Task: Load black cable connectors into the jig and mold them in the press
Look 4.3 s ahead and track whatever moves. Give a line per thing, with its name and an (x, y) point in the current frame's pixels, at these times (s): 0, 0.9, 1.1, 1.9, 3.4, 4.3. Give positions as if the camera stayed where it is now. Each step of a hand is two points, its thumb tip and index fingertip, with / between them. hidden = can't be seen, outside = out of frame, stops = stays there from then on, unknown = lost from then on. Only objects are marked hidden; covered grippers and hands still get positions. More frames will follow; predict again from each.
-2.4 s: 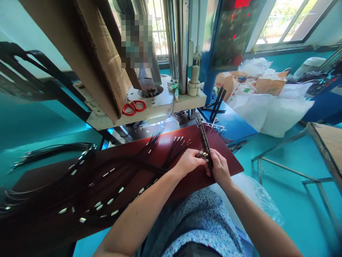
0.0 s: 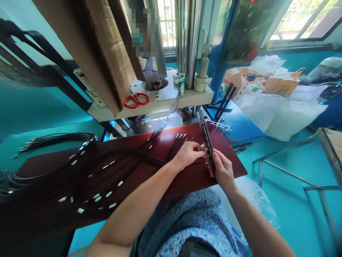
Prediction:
dark metal jig bar: (207, 143) (207, 142) (206, 142) (204, 143) (201, 143) (199, 144)
black cable bundle with metal plugs: (155, 162) (152, 158) (153, 158) (148, 157) (144, 154) (146, 153)
left hand: (207, 152)/(203, 155) (204, 145)/(200, 147) (204, 145)/(200, 150) (200, 142)/(197, 142) (197, 136)/(195, 138) (192, 132)/(191, 135)

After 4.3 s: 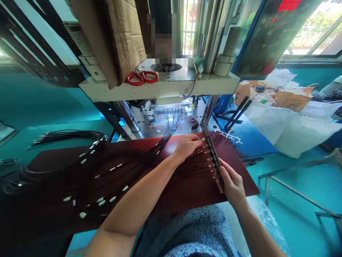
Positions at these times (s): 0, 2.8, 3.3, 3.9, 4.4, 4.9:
dark metal jig bar: (213, 157) (221, 162) stops
dark metal jig bar: (170, 108) hidden hidden hidden (199, 118) (220, 135)
black cable bundle with metal plugs: (158, 161) (145, 167) stops
black cable bundle with molded plugs: (161, 144) (170, 137) (171, 137) (175, 140) (196, 157) (198, 168)
left hand: (202, 142)/(201, 145) (172, 133)/(169, 125) (172, 132)/(169, 125) (178, 124)/(184, 125) (204, 145)/(203, 154) (218, 170)/(216, 179)

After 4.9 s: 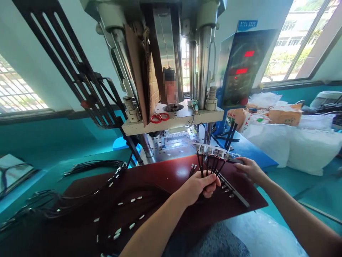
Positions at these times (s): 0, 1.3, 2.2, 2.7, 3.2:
dark metal jig bar: (232, 188) (232, 188) (232, 188) (232, 188) (223, 171)
dark metal jig bar: (219, 152) (222, 163) stops
black cable bundle with metal plugs: (163, 194) (163, 194) (163, 194) (162, 188) (177, 190)
black cable bundle with molded plugs: (206, 183) (169, 157) (125, 164) (106, 167) (106, 167)
left hand: (218, 175)/(219, 184) (160, 142)/(165, 150) unknown
right hand: (233, 164)/(233, 160) (190, 197)/(183, 191) unknown

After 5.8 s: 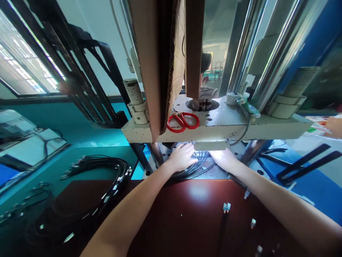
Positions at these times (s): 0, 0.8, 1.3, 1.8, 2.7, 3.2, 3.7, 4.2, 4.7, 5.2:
black cable bundle with metal plugs: (184, 174) (185, 174) (183, 172) (188, 168) (192, 168) (188, 177) stops
left hand: (199, 160)/(198, 151) (193, 156)/(194, 149) (186, 153)/(191, 152) (187, 162)/(191, 158) (195, 182)/(191, 183) (189, 154)/(194, 153) (187, 154)/(187, 155) (187, 156)/(191, 153) (189, 150)/(192, 150) (205, 155)/(206, 146)
right hand: (210, 149)/(206, 149) (205, 148)/(200, 147) (204, 151)/(200, 150) (214, 163)/(209, 160) (224, 152)/(220, 146) (222, 154)/(220, 152) (216, 150)/(215, 150) (215, 147)/(210, 145) (214, 149)/(209, 149) (216, 151)/(206, 149)

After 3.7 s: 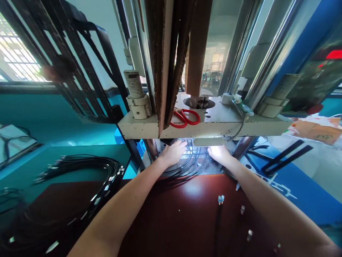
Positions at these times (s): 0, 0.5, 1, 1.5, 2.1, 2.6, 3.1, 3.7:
black cable bundle with metal plugs: (181, 173) (182, 172) (182, 171) (184, 172) (184, 170) (183, 171) (184, 169) (189, 167)
left hand: (182, 152)/(183, 153) (183, 154)/(186, 151) (185, 148)/(187, 148) (200, 152)/(200, 143) (198, 148)/(198, 140) (190, 153)/(191, 143) (191, 149)/(191, 142) (190, 173)/(192, 162)
right hand: (210, 147)/(209, 148) (209, 144)/(204, 143) (208, 146)/(203, 147) (210, 148)/(201, 147) (212, 143)/(205, 143) (198, 148)/(188, 147) (197, 146)/(190, 143) (214, 146)/(205, 142)

